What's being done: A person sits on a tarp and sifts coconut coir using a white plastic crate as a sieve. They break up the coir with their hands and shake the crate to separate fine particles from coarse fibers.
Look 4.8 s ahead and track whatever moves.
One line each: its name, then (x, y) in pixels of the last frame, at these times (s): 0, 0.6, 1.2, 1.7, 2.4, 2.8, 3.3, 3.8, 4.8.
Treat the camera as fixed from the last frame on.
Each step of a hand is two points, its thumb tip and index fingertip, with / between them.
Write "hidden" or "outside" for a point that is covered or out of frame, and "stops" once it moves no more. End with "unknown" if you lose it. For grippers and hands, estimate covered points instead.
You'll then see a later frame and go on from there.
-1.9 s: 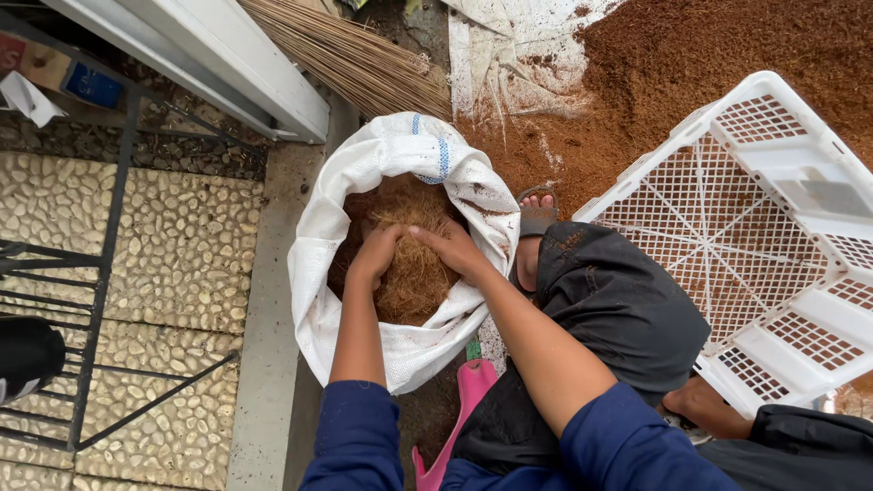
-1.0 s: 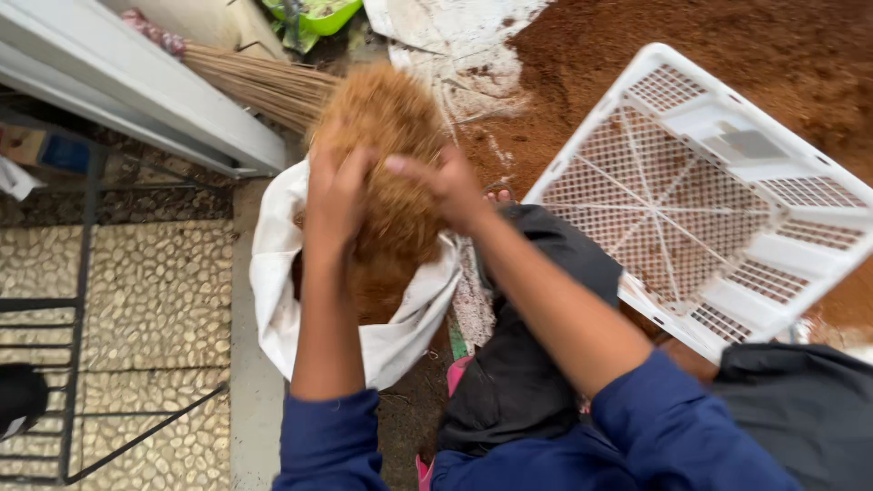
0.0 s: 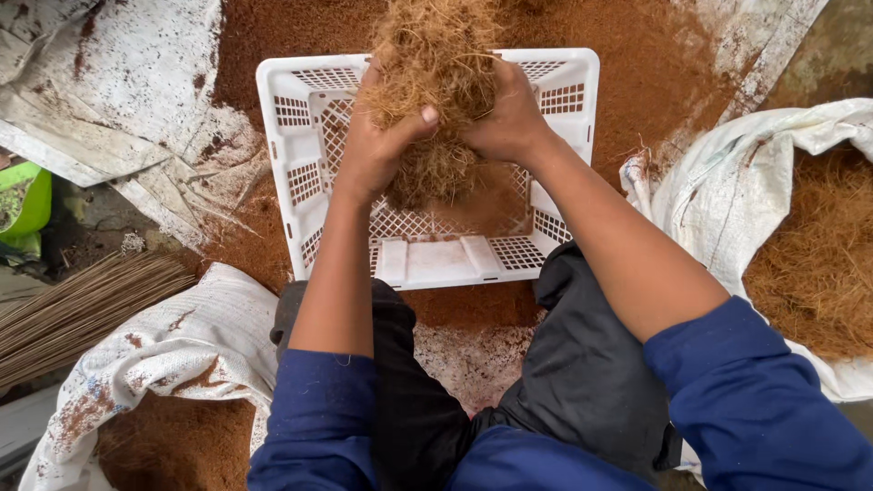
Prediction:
clump of coarse coir fibers: (434, 89) (440, 108) (428, 99) (406, 98) (408, 102) (440, 109) (438, 115) (409, 116) (394, 142)
left hand: (436, 125)/(398, 57) (448, 137)/(424, 84) (426, 126)/(409, 77) (396, 116)/(376, 77) (414, 127)/(410, 100) (444, 163)/(427, 80) (457, 127)/(416, 112) (378, 141)/(375, 83) (385, 172)/(372, 153)
right hand: (470, 136)/(478, 89) (459, 137)/(470, 123) (475, 153)/(492, 119) (500, 129)/(468, 80) (465, 180)/(465, 35) (460, 127)/(433, 79) (431, 120)/(449, 89) (405, 186)/(433, 77) (409, 223)/(416, 175)

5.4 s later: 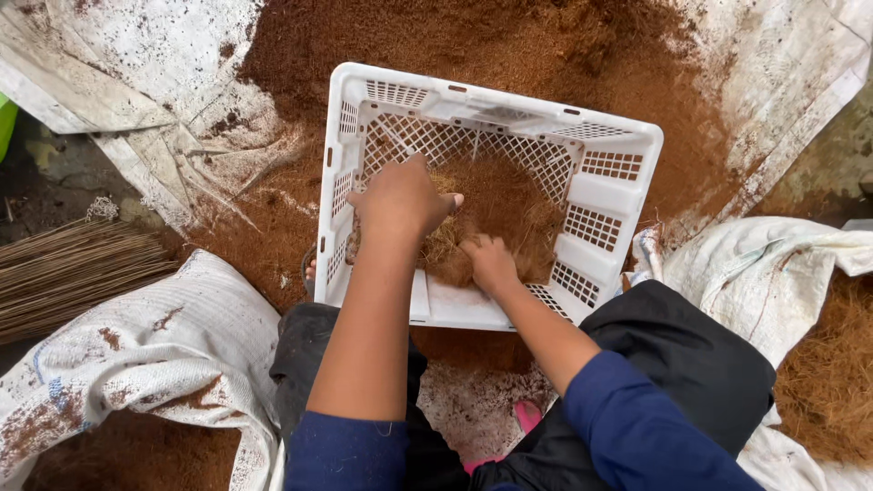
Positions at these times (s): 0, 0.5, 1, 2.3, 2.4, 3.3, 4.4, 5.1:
clump of coarse coir fibers: (461, 225) (471, 234) (476, 231) (482, 232) (480, 233) (489, 225) (482, 216) (466, 230)
left hand: (458, 202)/(421, 176) (474, 209)/(435, 189) (477, 206)/(434, 186) (477, 206)/(435, 183) (478, 204)/(434, 183) (473, 210)/(435, 194) (464, 216)/(429, 198) (160, 443)/(158, 413)
right hand: (477, 270)/(465, 252) (514, 226)/(505, 191) (529, 230)/(547, 208) (548, 182)/(554, 209) (534, 199)/(570, 188) (454, 297)/(457, 251) (516, 257)/(522, 246) (200, 390)/(169, 381)

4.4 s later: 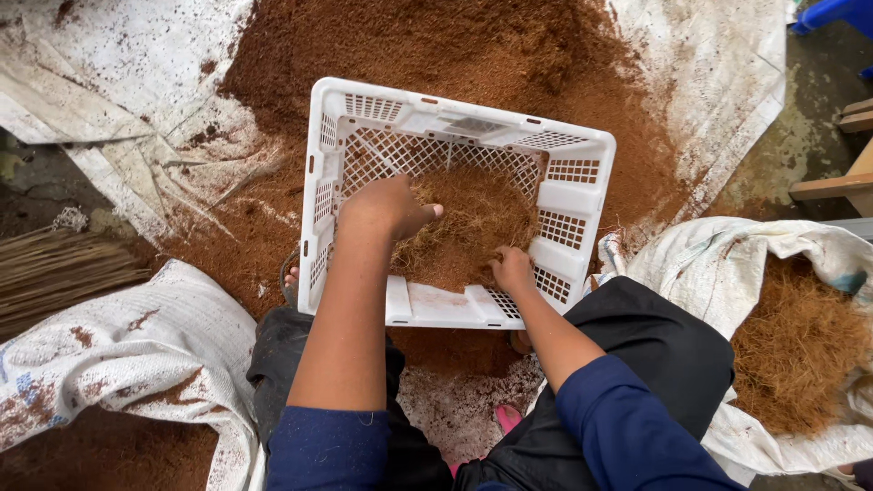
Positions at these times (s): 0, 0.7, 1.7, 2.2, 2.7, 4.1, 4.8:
handful of fine brown coir: hidden hidden outside (145, 485) outside (527, 145) (522, 167)
left hand: (439, 211)/(407, 197) (138, 434)/(135, 407) outside outside outside (551, 138)/(516, 130) (560, 174)/(508, 137)
right hand: (490, 263)/(495, 253) (183, 374)/(152, 366) outside/(164, 482) outside/(133, 471) outside (524, 172)/(525, 140) (514, 197)/(523, 178)

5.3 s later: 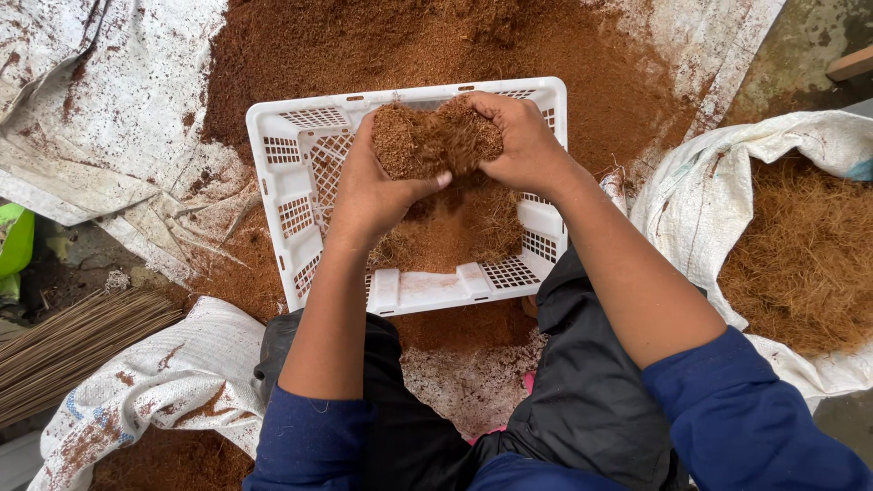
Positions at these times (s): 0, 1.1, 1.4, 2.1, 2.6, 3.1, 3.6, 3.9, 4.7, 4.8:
white plastic crate: (412, 198) (412, 198) (412, 198) (412, 198) (412, 198) (422, 201) (440, 181) (437, 133) (434, 142) (439, 160)
clump of coarse coir fibers: (439, 232) (439, 232) (439, 232) (439, 232) (439, 232) (431, 224) (454, 203) (451, 144) (444, 125) (450, 146)
handful of fine brown coir: (434, 139) (433, 219) (433, 219) hidden hidden hidden hidden hidden hidden hidden
left hand: (453, 187)/(399, 124) (425, 193)/(383, 123) (390, 160)/(393, 178) (374, 147)/(369, 116) (427, 199)/(436, 213) (301, 249)/(286, 263) (235, 244)/(243, 261) (222, 181)/(249, 217) (271, 178)/(284, 224) (273, 186)/(283, 226)
right hand: (453, 164)/(454, 140) (480, 141)/(531, 145) (481, 166)/(506, 152) (466, 162)/(461, 170) (418, 263)/(409, 239) (547, 212)/(565, 199) (612, 155)/(616, 147) (622, 124)/(616, 148) (607, 133)/(607, 158) (600, 147)/(604, 171)

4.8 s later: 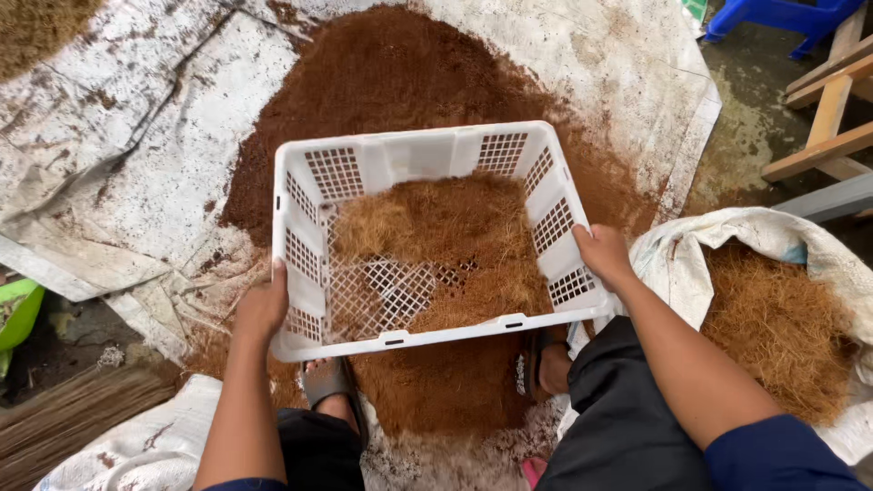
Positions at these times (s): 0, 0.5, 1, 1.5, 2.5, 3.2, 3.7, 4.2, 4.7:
white plastic crate: (434, 245) (416, 201) (432, 237) (409, 236) (419, 196) (419, 186) (420, 162) (422, 192) (418, 158)
clump of coarse coir fibers: (443, 235) (425, 174) (439, 208) (403, 212) (416, 148) (415, 147) (411, 108) (416, 140) (406, 88)
left hand: (287, 266)/(290, 303) (218, 250)/(254, 296) (234, 276)/(247, 306) (222, 283)/(232, 315) (225, 247)/(263, 284) (228, 242)/(267, 274) (224, 237)/(271, 273) (228, 242)/(269, 284) (220, 242)/(259, 289)
right hand: (574, 237)/(580, 257) (593, 193)/(585, 207) (598, 216)/(589, 226) (568, 208)/(564, 213) (608, 191)/(596, 206) (606, 182)/(598, 198) (624, 176)/(613, 196) (608, 181)/(601, 207) (628, 174)/(617, 193)

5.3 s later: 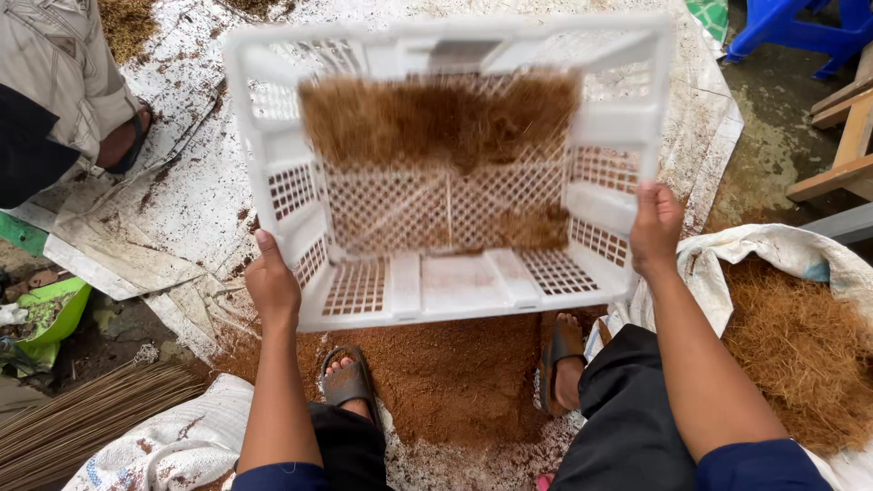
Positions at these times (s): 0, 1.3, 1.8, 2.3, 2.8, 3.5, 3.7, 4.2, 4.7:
white plastic crate: (445, 173) (449, 195) (448, 182) (451, 189) (448, 175) (450, 199) (447, 177) (450, 196) (445, 188)
clump of coarse coir fibers: (436, 120) (443, 159) (441, 125) (440, 181) (445, 181) (438, 130) (434, 120) (443, 145) (434, 142)
right hand: (650, 187)/(635, 204) (635, 192)/(625, 208) (647, 194)/(634, 215) (648, 191)/(631, 214) (648, 185)/(631, 207) (629, 197)/(619, 219) (648, 186)/(633, 207) (627, 193)/(619, 206) (639, 194)/(623, 216)

